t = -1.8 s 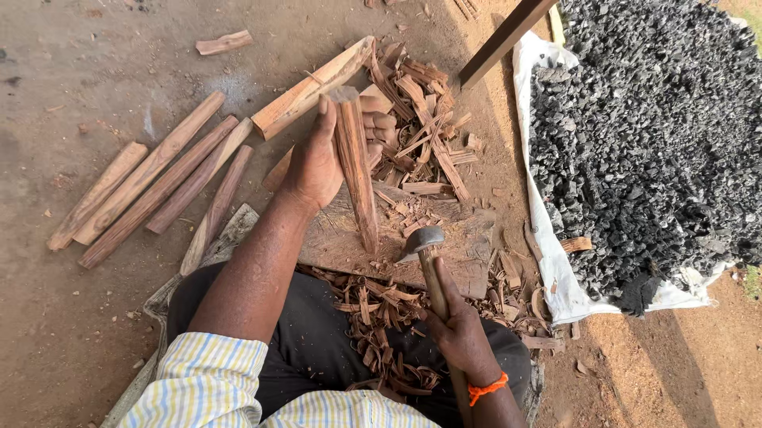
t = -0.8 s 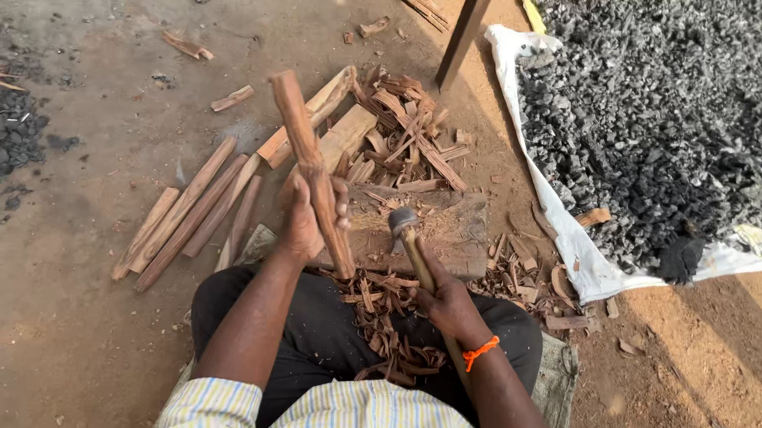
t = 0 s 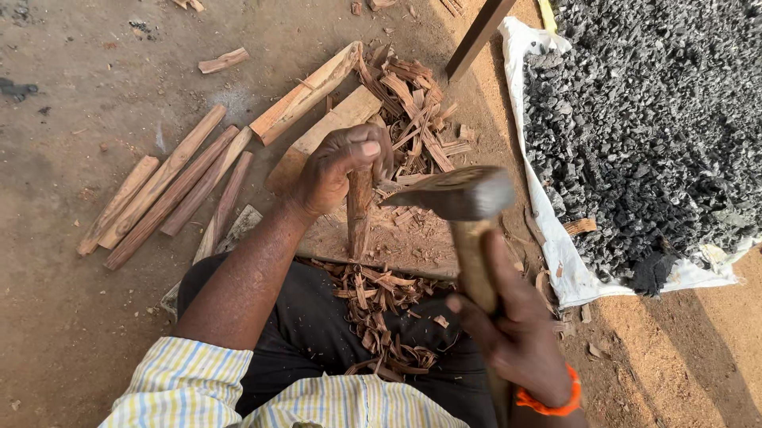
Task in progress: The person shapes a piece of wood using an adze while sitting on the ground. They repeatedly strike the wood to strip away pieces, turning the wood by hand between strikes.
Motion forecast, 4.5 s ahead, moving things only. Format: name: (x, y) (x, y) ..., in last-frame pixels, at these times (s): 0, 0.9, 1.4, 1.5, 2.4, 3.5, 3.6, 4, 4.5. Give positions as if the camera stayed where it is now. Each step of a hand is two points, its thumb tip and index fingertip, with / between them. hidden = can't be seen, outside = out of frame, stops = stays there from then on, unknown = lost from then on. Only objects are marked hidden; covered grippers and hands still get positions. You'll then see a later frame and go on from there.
reddish-brown wooden stick: (361, 190) (355, 194) (358, 196) (356, 197) (355, 191) (348, 181) (348, 180) stops
adze with wooden handle: (476, 262) (472, 248) (430, 259) (447, 259) (471, 269) (449, 248) (405, 253) (444, 248) (439, 250)
left hand: (371, 146)/(375, 168) (370, 139)/(381, 157) (379, 139)/(382, 162) (379, 137)/(381, 161) (377, 125)/(383, 148) (361, 106)/(369, 128) (359, 105)/(367, 129) (360, 102)/(375, 119) (358, 98)/(376, 113)
right hand: (453, 307)/(488, 238) (443, 290)/(489, 218) (419, 299)/(442, 227) (426, 301)/(459, 230) (441, 311)/(488, 239) (424, 287)/(449, 221) (407, 283)/(422, 217) (421, 287)/(448, 221) (420, 289)/(440, 222)

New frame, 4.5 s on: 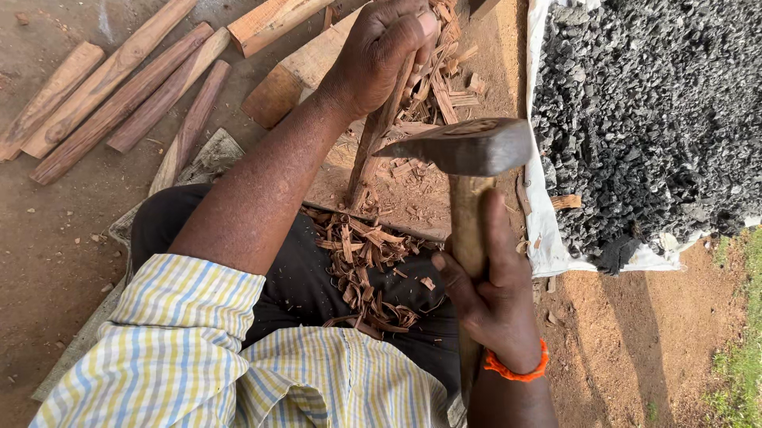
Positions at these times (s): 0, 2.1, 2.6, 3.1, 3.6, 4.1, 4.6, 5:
reddish-brown wooden stick: (380, 119) hidden (330, 97) (341, 97) (340, 110) (336, 101) (334, 92) (330, 89)
adze with wooden handle: (472, 224) (415, 225) (404, 253) (469, 224) (457, 211) (425, 212) (407, 208) (467, 213)
right hand: (438, 259)/(485, 194) (404, 267)/(416, 199) (403, 279)/(407, 216) (435, 258)/(485, 176) (442, 251)/(493, 168) (422, 254)/(457, 173) (417, 250)/(441, 173) (435, 252)/(468, 172)

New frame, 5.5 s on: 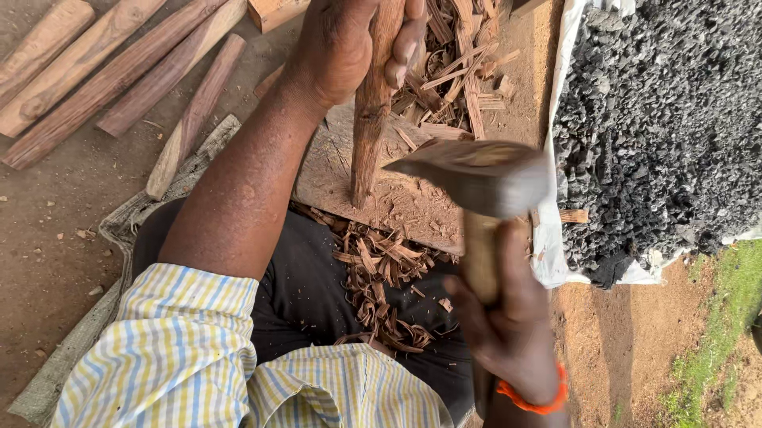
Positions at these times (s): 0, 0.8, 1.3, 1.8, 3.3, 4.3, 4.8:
reddish-brown wooden stick: (374, 93) (362, 91) (362, 83) (375, 103) (377, 96) (361, 87) (349, 79)
adze with wooden handle: (483, 252) (456, 236) (441, 242) (423, 251) (423, 237) (419, 242) (414, 243)
left hand: outside/(412, 23) outside/(379, 29) outside/(377, 24) outside/(401, 47) outside/(416, 28) outside/(379, 29) outside/(362, 13)
right hand: (449, 281)/(492, 217) (436, 275)/(467, 211) (424, 277)/(445, 217) (414, 276)/(432, 212) (424, 269)/(444, 199) (418, 267)/(431, 203) (406, 268)/(413, 201)

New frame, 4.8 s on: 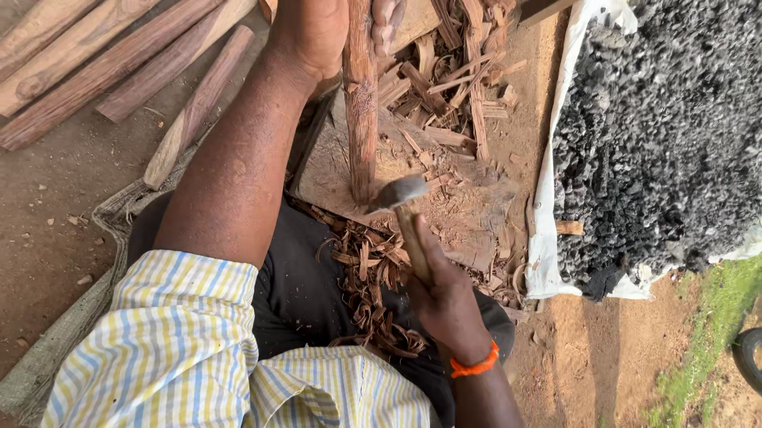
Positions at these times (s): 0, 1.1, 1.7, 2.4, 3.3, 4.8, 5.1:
reddish-brown wooden stick: (361, 83) (366, 92) (406, 107) (399, 97) (388, 82) (374, 85) (364, 87)
adze with wooden handle: (416, 247) (413, 250) (534, 255) (474, 222) (438, 227) (416, 239) (463, 262)
left hand: outside/(377, 19) outside/(392, 9) (439, 5)/(451, 63) outside/(444, 50) outside/(433, 22) outside/(389, 21) outside/(383, 27)
right hand: (406, 273)/(417, 206) (405, 277)/(424, 221) (482, 288)/(572, 219) (450, 267)/(503, 189) (430, 261)/(468, 188) (406, 267)/(427, 202) (440, 293)/(488, 234)

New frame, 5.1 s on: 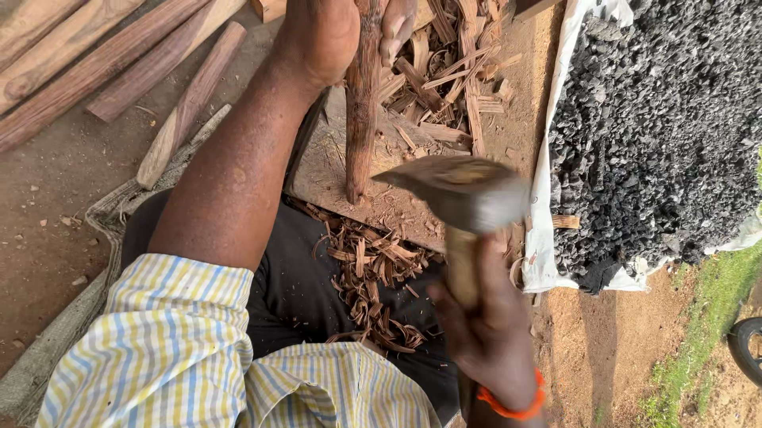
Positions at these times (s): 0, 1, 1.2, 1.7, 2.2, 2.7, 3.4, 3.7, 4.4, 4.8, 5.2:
reddish-brown wooden stick: (363, 86) (377, 93) (390, 90) (392, 85) (380, 74) (373, 76) (361, 82) (365, 80) (352, 81) (357, 80) (357, 66)
adze with wooden handle: (464, 262) (413, 243) (528, 250) (520, 236) (493, 237) (471, 237) (449, 242) (499, 255) (434, 248) (447, 253) (408, 243)
left hand: outside/(382, 24) outside/(415, 23) outside/(432, 36) outside/(438, 38) outside/(424, 21) outside/(412, 19) outside/(385, 24) outside/(387, 21) outside/(368, 4) outside outside
right hand: (442, 293)/(490, 234) (406, 272)/(422, 208) (476, 289)/(560, 216) (472, 283)/(554, 207) (452, 279)/(512, 205) (442, 279)/(489, 213) (427, 270)/(469, 215) (450, 282)/(511, 214) (417, 273)/(439, 213) (424, 277)/(460, 214) (399, 266)/(410, 200)

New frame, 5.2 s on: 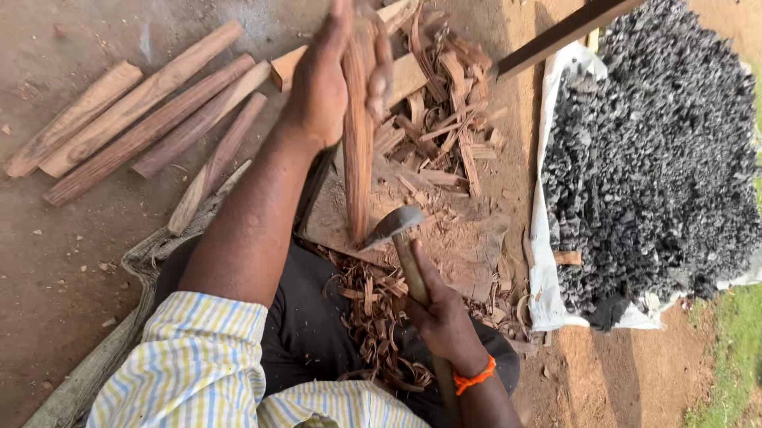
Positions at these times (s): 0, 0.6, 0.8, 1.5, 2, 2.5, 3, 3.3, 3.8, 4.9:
reddish-brown wooden stick: (358, 128) (376, 141) (377, 144) (367, 145) (363, 144) (365, 145) (353, 138) (345, 133) (368, 138) (356, 144)
adze with wooden handle: (414, 279) (436, 253) (530, 276) (413, 268) (422, 274) (416, 272) (419, 276) (402, 287) (518, 299) (441, 268)
left hand: (334, 4)/(384, 58) (379, 45)/(411, 93) (379, 50)/(413, 91) (351, 55)/(396, 83) (364, 53)/(380, 97) (357, 67)/(389, 93) (338, 41)/(355, 82) (321, 16)/(362, 64) (373, 55)/(400, 99) (342, 60)/(379, 100)
right hand: (407, 302)/(413, 238) (434, 291)/(460, 217) (479, 306)/(551, 234) (422, 302)/(435, 243) (423, 304)/(443, 246) (421, 306)/(441, 248) (420, 303)/(434, 248) (398, 307)/(401, 246) (473, 320)/(546, 256) (427, 305)/(451, 241)

